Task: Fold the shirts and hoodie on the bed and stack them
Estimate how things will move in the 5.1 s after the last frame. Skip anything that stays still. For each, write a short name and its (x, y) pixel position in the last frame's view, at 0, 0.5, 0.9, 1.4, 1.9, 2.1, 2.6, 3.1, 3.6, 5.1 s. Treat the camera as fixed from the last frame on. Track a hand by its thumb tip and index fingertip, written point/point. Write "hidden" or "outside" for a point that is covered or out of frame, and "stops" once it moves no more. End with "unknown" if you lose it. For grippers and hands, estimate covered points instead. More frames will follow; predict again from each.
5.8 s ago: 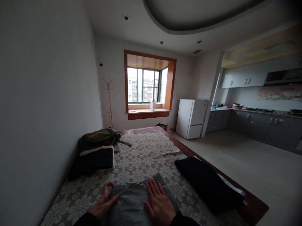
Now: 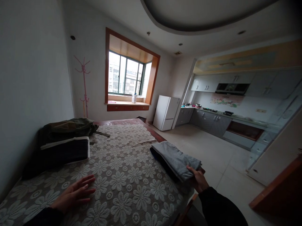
left hand: (89, 183)/(93, 176) (89, 182)/(93, 177) (90, 182)/(93, 176) (89, 181)/(93, 175) (90, 181)/(93, 177) (90, 182)/(94, 177) (90, 181)/(94, 177) (90, 179)/(93, 177) (90, 181)/(93, 177) (89, 175)/(90, 174)
right hand: (187, 167)/(188, 164) (196, 159)/(207, 154) (176, 179)/(171, 162) (189, 180)/(177, 167) (193, 173)/(184, 165) (193, 169)/(185, 163) (192, 167)/(184, 162) (177, 149)/(169, 146) (154, 154)/(150, 147) (80, 155)/(86, 157)

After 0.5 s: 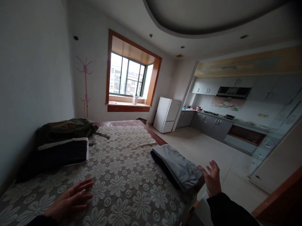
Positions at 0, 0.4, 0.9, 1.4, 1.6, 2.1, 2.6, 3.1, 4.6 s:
left hand: (86, 187)/(91, 181) (87, 187)/(91, 180) (87, 186)/(91, 179) (87, 186)/(91, 181) (87, 187)/(91, 181) (87, 186)/(91, 181) (87, 184)/(91, 181) (88, 186)/(91, 181) (87, 179)/(87, 177)
right hand: (199, 165)/(210, 159) (178, 185)/(173, 167) (191, 186)/(179, 172) (196, 179)/(186, 170) (196, 175)/(187, 168) (195, 173)/(186, 167) (179, 153)/(171, 150) (154, 157)/(150, 150) (78, 157)/(85, 159)

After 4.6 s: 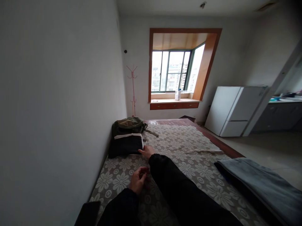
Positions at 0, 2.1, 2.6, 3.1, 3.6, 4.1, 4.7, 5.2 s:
black shirt: (126, 146) outside outside outside outside outside (165, 175) (164, 171)
right hand: (138, 150)/(142, 153) outside outside outside outside (263, 225)/(248, 198) (208, 167)/(203, 158) (202, 163)/(202, 155)

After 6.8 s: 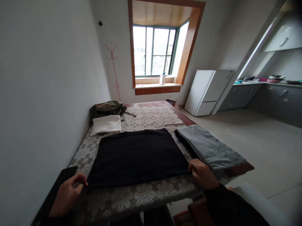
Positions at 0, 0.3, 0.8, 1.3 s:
left hand: (82, 185)/(84, 185) (106, 165)/(109, 162) (134, 164)/(134, 153) (110, 137)/(108, 135)
right hand: (193, 168)/(191, 172) (171, 156)/(165, 154) (141, 165)/(139, 153) (157, 133)/(160, 130)

